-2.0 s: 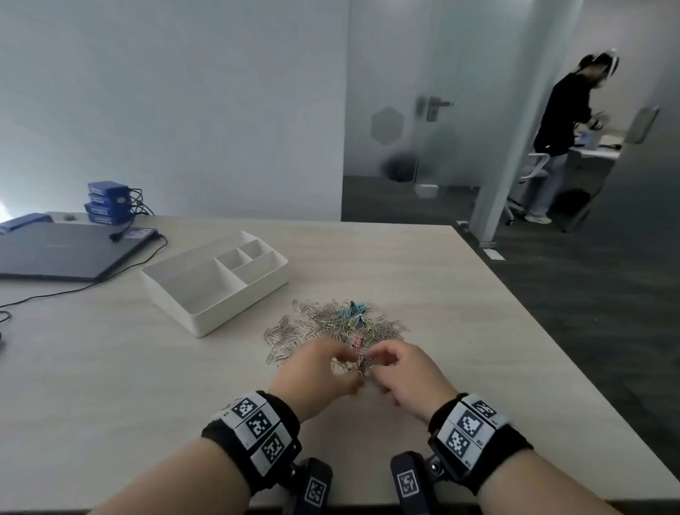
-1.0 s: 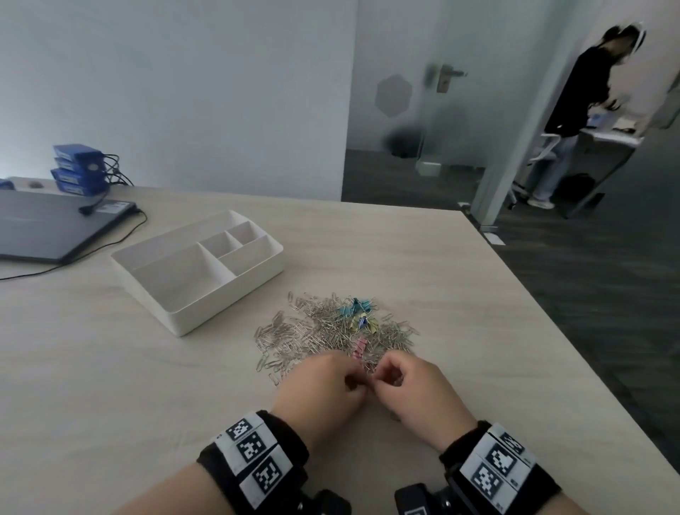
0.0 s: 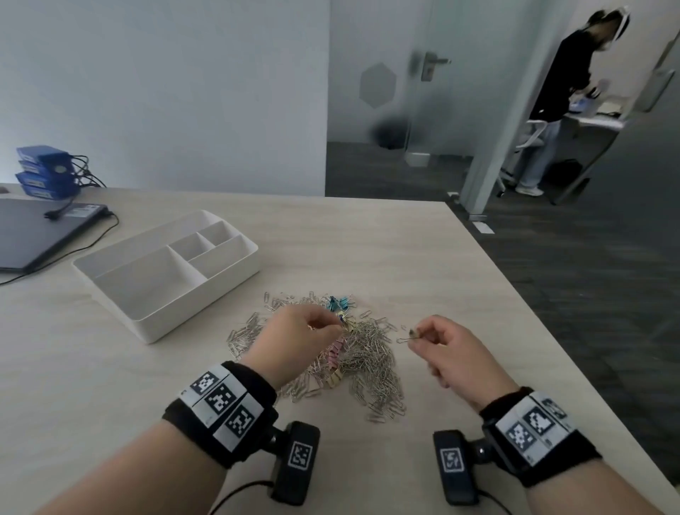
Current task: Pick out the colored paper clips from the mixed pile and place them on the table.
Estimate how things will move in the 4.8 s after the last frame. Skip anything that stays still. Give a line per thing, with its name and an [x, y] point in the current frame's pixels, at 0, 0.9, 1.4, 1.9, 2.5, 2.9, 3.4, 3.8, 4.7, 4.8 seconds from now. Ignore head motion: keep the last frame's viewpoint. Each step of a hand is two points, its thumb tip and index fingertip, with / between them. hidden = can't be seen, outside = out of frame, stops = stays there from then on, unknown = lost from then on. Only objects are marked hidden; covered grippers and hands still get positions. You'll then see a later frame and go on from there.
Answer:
pink binder clip: [334, 356] [318, 336] [308, 322] [360, 330] [441, 343] stops
yellow binder clip: [333, 377] [309, 357] [315, 339] [357, 345] [424, 345] stops
left hand: [340, 325]/[343, 324] [305, 350]/[308, 347] [307, 335]/[312, 320] [347, 332]/[344, 323] [316, 308]/[315, 305] [345, 311]/[346, 298] [321, 319]/[328, 315] [316, 316]/[314, 311] stops
right hand: [408, 341]/[412, 342] [329, 334]/[326, 331] [338, 324]/[338, 331] [347, 330]/[347, 329] [432, 314]/[433, 318] [411, 306]/[413, 310] [351, 317]/[338, 306] [352, 308]/[338, 309] [428, 301]/[422, 306] [383, 305]/[382, 302]

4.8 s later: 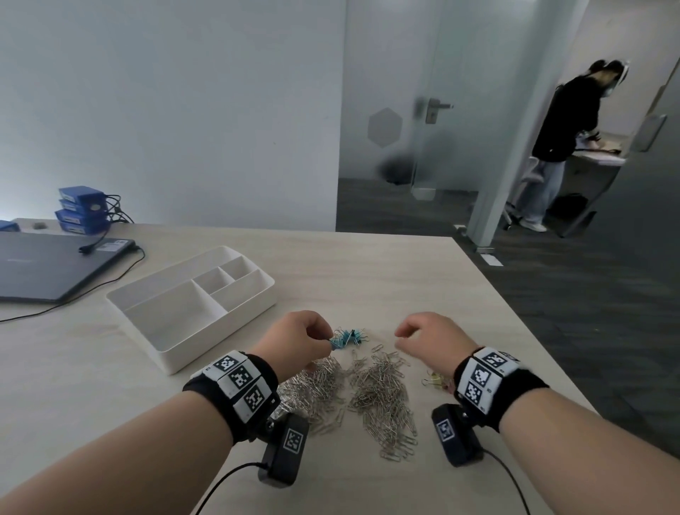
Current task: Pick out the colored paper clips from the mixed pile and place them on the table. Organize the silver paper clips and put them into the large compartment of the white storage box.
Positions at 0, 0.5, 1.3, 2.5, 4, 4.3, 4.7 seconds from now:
pile of silver paper clips: [348, 395] [348, 395] [348, 395] [348, 395] [348, 395] [348, 395] [326, 384]
blue binder clip: hidden [331, 336] [425, 340] hidden [440, 357] stops
teal binder clips: [346, 339] [346, 339] [346, 339] [342, 338] hidden hidden [461, 406]
left hand: [330, 345]/[329, 340] [325, 339]/[322, 329] [301, 327]/[303, 326] [333, 339]/[339, 336] [301, 346]/[310, 348] [245, 354]/[258, 346] [279, 347]/[270, 324]
right hand: [396, 339]/[395, 336] [323, 358]/[319, 321] [428, 341]/[418, 338] [361, 335]/[352, 333] [398, 359]/[390, 351] [396, 347]/[390, 344] [371, 343]/[377, 339]

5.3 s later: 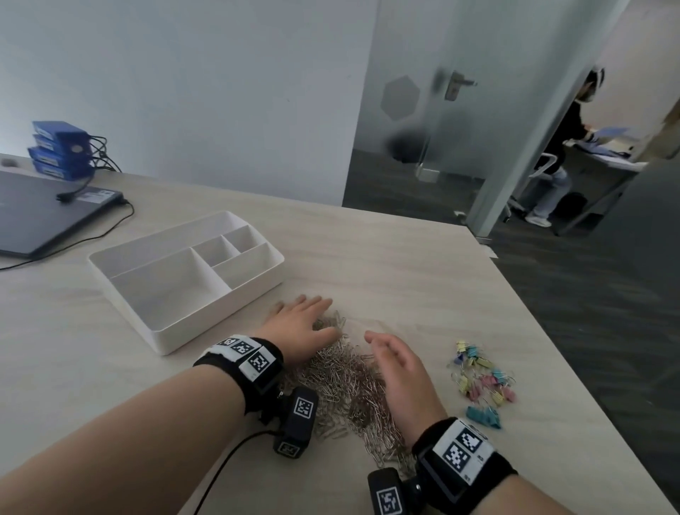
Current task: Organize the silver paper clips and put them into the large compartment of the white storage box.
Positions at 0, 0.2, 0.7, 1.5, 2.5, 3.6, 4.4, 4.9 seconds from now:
white storage box: [186, 279] [186, 279] [186, 279] [186, 279] [193, 273] [302, 298] stops
pile of silver paper clips: [351, 388] [355, 395] [365, 413] [345, 411] [344, 412] [344, 412] [346, 417] [351, 420]
left hand: [338, 328]/[331, 295] [352, 341]/[351, 312] [378, 371]/[374, 356] [269, 346]/[307, 340] [162, 308]/[152, 305] [252, 331]/[253, 313] [335, 453]/[341, 355] [330, 414]/[340, 385]
right hand: [374, 339]/[361, 332] [382, 336]/[365, 333] [404, 331]/[374, 332] [420, 348]/[385, 346] [436, 358]/[396, 358] [420, 360]/[389, 360] [358, 441]/[362, 370] [368, 411]/[366, 395]

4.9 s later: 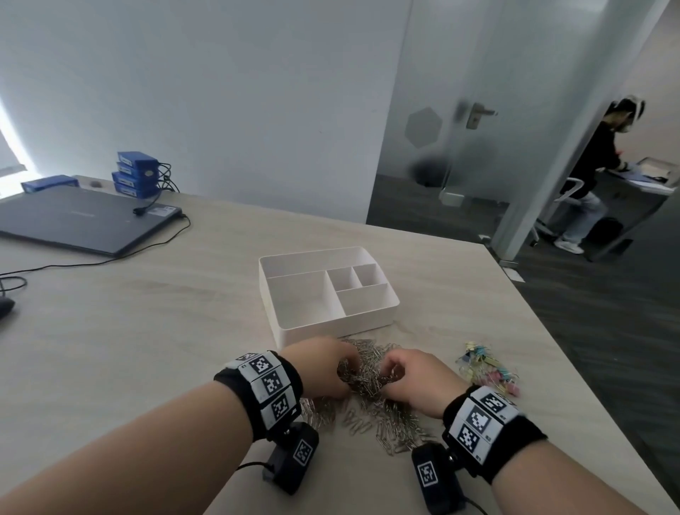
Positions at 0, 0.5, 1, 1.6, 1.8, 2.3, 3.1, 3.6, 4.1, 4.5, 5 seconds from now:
left hand: [349, 389]/[358, 368] [346, 363]/[348, 361] [310, 291]/[312, 290] [290, 290]/[300, 281] [278, 295]/[284, 293] [307, 344]/[312, 346] [371, 379]/[360, 356] [344, 371]/[352, 343] [346, 407]/[348, 342] [349, 415]/[358, 364] [351, 376]/[355, 364]
right hand: [382, 390]/[380, 377] [387, 375]/[388, 367] [379, 362]/[383, 354] [328, 292]/[332, 289] [311, 293]/[314, 290] [357, 304]/[356, 310] [394, 369]/[375, 349] [373, 362]/[361, 332] [370, 393]/[372, 344] [372, 408]/[367, 363] [384, 378]/[380, 373]

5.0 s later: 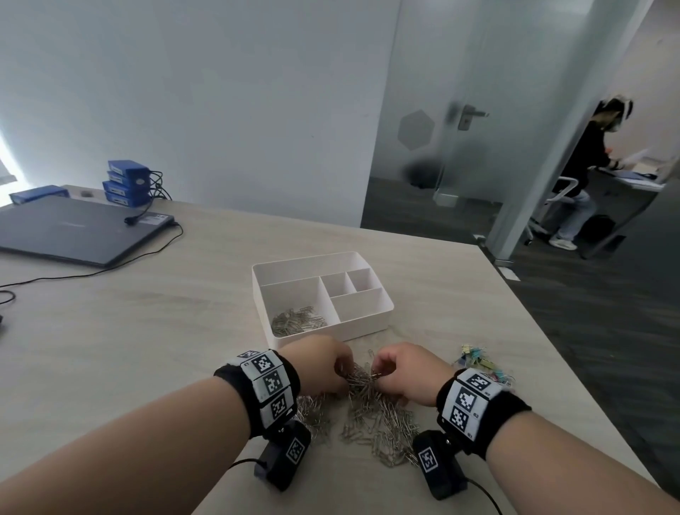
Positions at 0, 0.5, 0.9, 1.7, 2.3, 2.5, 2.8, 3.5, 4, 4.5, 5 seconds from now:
left hand: [347, 383]/[351, 371] [340, 356]/[341, 358] [294, 292]/[295, 293] [292, 361]/[294, 355] [344, 435]/[322, 378] [344, 441]/[338, 371] [351, 406]/[351, 380] [335, 373]/[338, 372] [304, 297]/[305, 291] [282, 303]/[288, 300] [269, 350]/[277, 348]
right hand: [380, 384]/[375, 380] [376, 377]/[374, 371] [371, 371]/[373, 365] [311, 306]/[312, 300] [361, 396]/[356, 347] [364, 429]/[349, 362] [364, 402]/[351, 377] [366, 377]/[362, 368] [367, 383]/[364, 374] [341, 340]/[340, 331] [308, 300]/[311, 296]

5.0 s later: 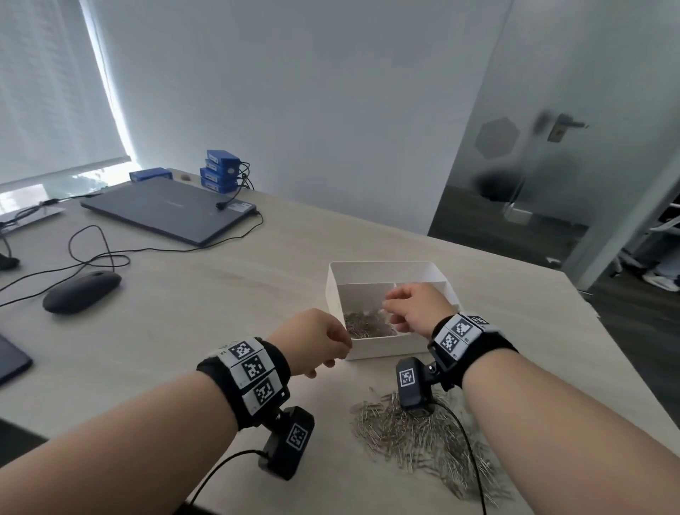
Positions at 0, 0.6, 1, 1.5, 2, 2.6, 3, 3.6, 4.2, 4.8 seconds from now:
left hand: [343, 349]/[351, 349] [372, 409]/[371, 401] [403, 374]/[416, 367] [394, 391]/[419, 366] [406, 475]/[416, 389] [414, 416]/[421, 400] [416, 400]/[419, 396] [396, 319]/[395, 317] [361, 291]/[367, 288] [343, 314]/[348, 316]
right hand: [384, 305]/[386, 302] [468, 387]/[460, 381] [460, 387]/[443, 372] [457, 410]/[418, 385] [463, 491]/[441, 393] [438, 424]/[431, 401] [445, 407]/[443, 404] [445, 401]/[445, 400] [432, 383]/[436, 381] [389, 296]/[392, 293]

